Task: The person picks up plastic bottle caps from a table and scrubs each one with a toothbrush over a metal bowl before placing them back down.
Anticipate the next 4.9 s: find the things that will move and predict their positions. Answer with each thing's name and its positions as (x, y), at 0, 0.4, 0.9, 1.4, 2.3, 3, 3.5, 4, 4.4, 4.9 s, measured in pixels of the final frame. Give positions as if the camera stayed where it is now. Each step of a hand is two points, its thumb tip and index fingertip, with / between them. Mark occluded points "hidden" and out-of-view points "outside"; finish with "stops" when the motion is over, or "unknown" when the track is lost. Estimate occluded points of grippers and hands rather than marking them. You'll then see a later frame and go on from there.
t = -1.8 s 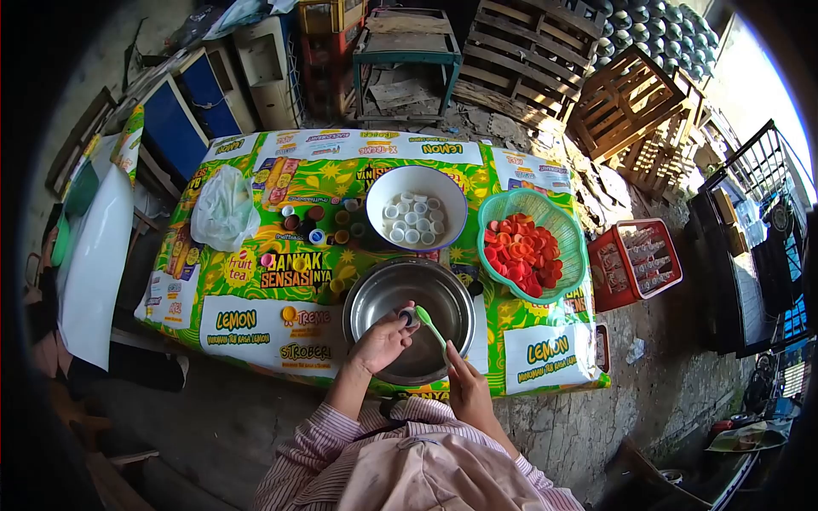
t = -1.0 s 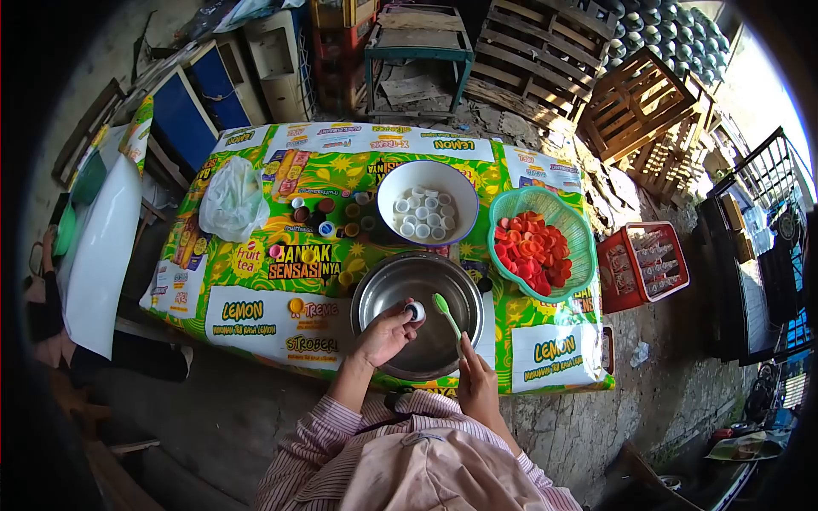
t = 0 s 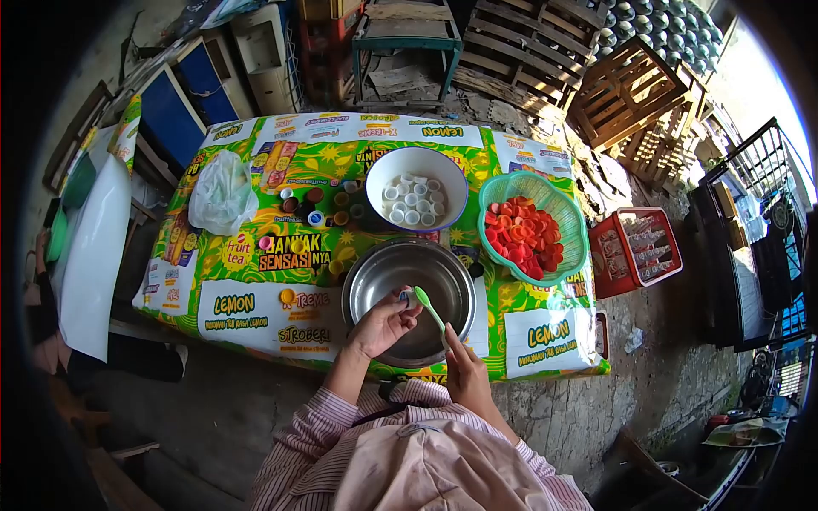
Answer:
green toothbrush: (433, 313) (438, 319) (434, 325) (434, 314) (453, 314) (436, 300) (429, 322) (453, 301) (465, 301) (481, 303)
translucent white bottle cap: (357, 211) (357, 211) (357, 211) (357, 211) (357, 211) (357, 211) (359, 212) (386, 266) (420, 292) (412, 290)
left hand: (402, 303)/(408, 287) (399, 305)/(407, 290) (401, 301)/(412, 288) (395, 299)/(401, 287) (388, 197)/(394, 187) (340, 224)/(338, 210) (356, 221)/(354, 211) (387, 279)/(387, 257) (415, 301)/(424, 285) (411, 298)/(417, 279)
right hand: (451, 354)/(452, 323) (452, 361)/(454, 329) (452, 362)/(454, 332) (447, 357)/(447, 329) (466, 353)/(471, 327) (452, 339)/(454, 309) (438, 361)/(445, 335) (462, 339)/(469, 311) (475, 339)/(480, 313) (490, 341)/(496, 315)

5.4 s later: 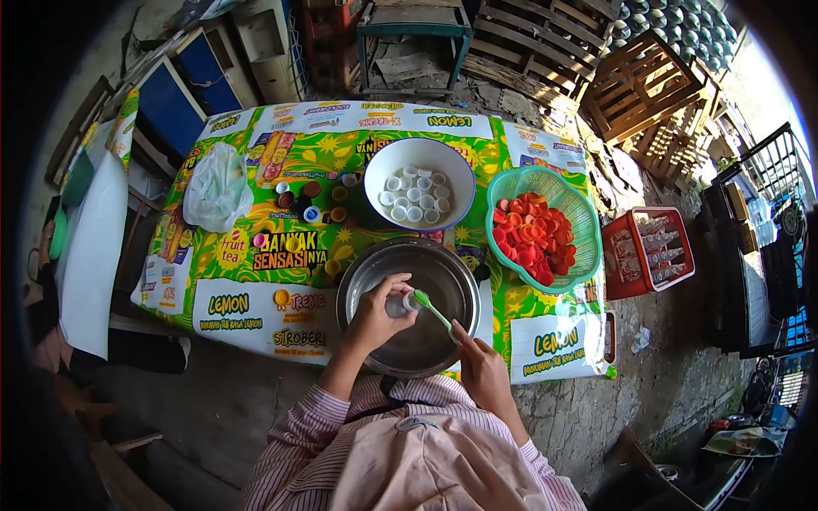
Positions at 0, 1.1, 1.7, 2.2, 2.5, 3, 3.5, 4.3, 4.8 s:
green toothbrush: (437, 314) (443, 305) (431, 308) (428, 303) (430, 304) (434, 292) (435, 301) (435, 309) (429, 317)
left hand: (415, 315)/(411, 280) (404, 297)/(408, 274) (406, 300)/(411, 279) (412, 306)/(411, 283) (408, 303)/(412, 288) (401, 293)/(401, 281) (403, 300)/(402, 284) stops
right hand: (461, 352)/(455, 321) (462, 347)/(462, 316) (452, 350)/(449, 318) (451, 344)/(448, 314) (453, 344)/(449, 313) (452, 335)/(450, 304) (453, 344)/(453, 312) (451, 358)/(448, 324) (454, 364)/(449, 330)

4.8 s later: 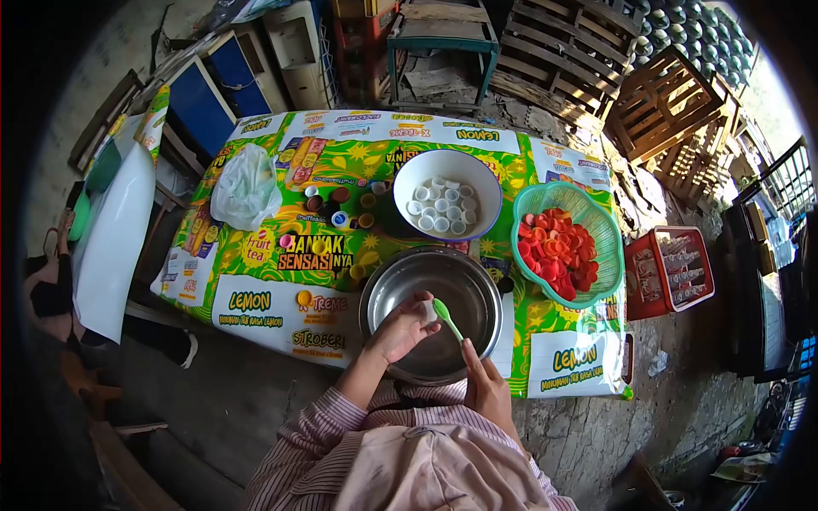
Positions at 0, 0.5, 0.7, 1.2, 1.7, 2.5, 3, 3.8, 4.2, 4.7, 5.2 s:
left hand: (424, 311)/(427, 296) (427, 314)/(432, 295) (426, 310)/(432, 297) (426, 312)/(429, 300) (426, 311)/(430, 308) (425, 311)/(428, 324) (430, 313)/(424, 327) (424, 307)/(420, 306) (421, 303)/(431, 296) (422, 307)/(431, 295) (434, 310)/(439, 293)

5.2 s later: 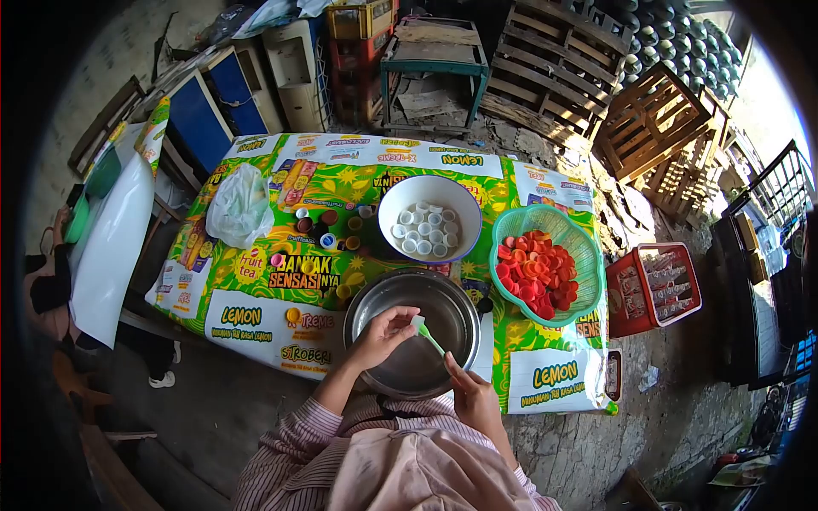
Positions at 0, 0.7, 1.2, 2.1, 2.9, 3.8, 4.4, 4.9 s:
green toothbrush: (435, 344) (457, 345) (460, 344) (455, 341) (478, 335) (465, 339) (433, 341) (439, 329)
translucent white bottle cap: (418, 323) (421, 345) (423, 254) hidden hidden hidden hidden hidden
white bottle cap with blue top: (364, 211) (364, 211) (364, 211) hidden (422, 324) (405, 331) (419, 330) (414, 327)
left hand: (413, 328)/(418, 312) (423, 351)/(422, 337) (422, 263)/(419, 241) (362, 226)/(363, 212) (417, 334)/(421, 314) (400, 337)/(409, 323) (410, 329)/(416, 330) (400, 324)/(412, 320)
right hand: (452, 383)/(447, 353) (473, 382)/(475, 357) (470, 378)/(477, 357) (467, 375)/(472, 352) (485, 369)/(492, 346) (475, 375)/(480, 351) (459, 377)/(454, 347) (454, 374)/(453, 341)

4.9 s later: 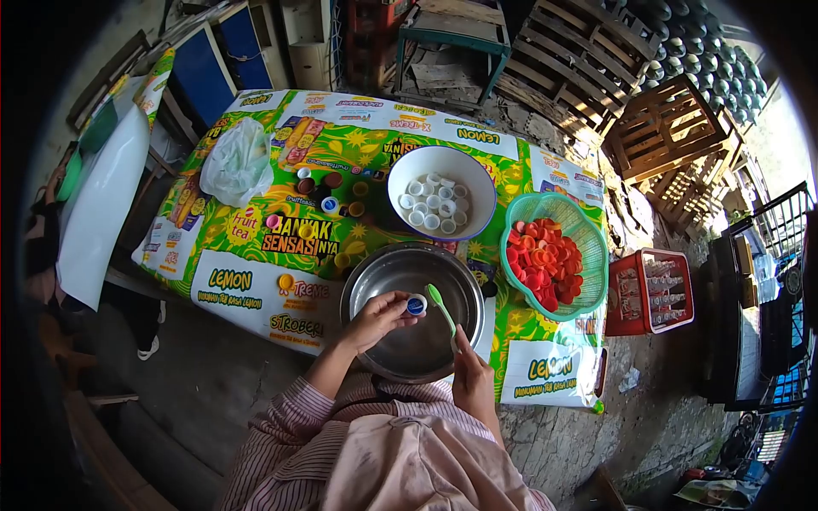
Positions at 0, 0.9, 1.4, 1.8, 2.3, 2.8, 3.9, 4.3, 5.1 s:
green toothbrush: (445, 312) (446, 316) (443, 320) (440, 323) (439, 321) (442, 321) (444, 318) (431, 322) (425, 322)
right hand: (456, 361)/(459, 326) (457, 367)/(461, 331) (452, 368)/(455, 336) (449, 368)/(453, 337) (448, 368)/(451, 336) (440, 369)/(451, 337) (443, 368)/(455, 336) (441, 374)/(447, 342) (433, 374)/(439, 342)

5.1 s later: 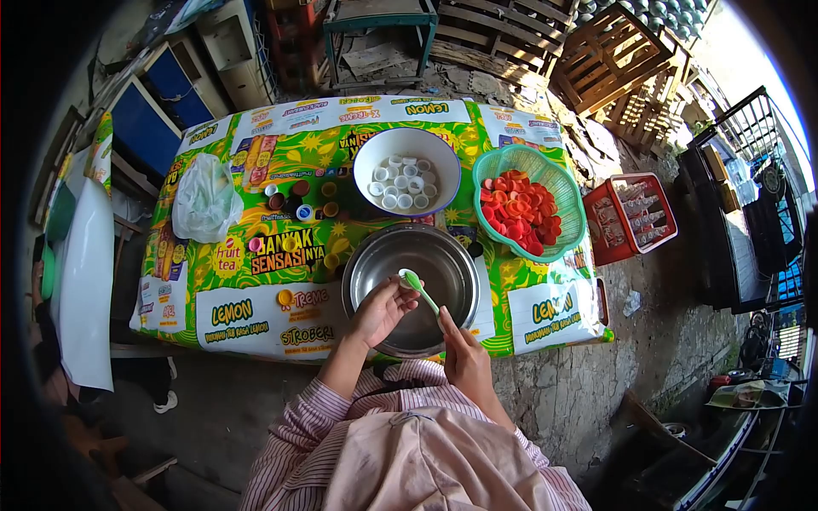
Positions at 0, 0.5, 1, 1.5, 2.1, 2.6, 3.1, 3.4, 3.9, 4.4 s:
green toothbrush: (426, 295) (439, 294) (435, 297) (433, 301) (460, 304) (451, 311) (454, 307) (454, 310) (445, 308) (434, 312)
white bottle cap with blue top: (406, 278) (410, 280) (414, 283) (402, 289) (423, 281) (423, 301) (398, 263) (397, 184) hidden hidden
left hand: (390, 275)/(410, 276) (397, 280)/(412, 272) (397, 278)/(415, 277) (390, 273)/(407, 292) (424, 282)/(423, 280) (425, 313)/(425, 294) (400, 272)/(399, 254) (397, 197)/(399, 174) (298, 219)/(290, 204) (309, 217)/(302, 198)
right hand: (446, 341)/(443, 310) (458, 340)/(456, 307) (458, 340)/(451, 309) (462, 349)/(453, 313) (477, 342)/(480, 313) (467, 349)/(471, 321) (467, 345)/(475, 317) (469, 346)/(475, 321) (460, 344)/(464, 319) (449, 349)/(451, 325)

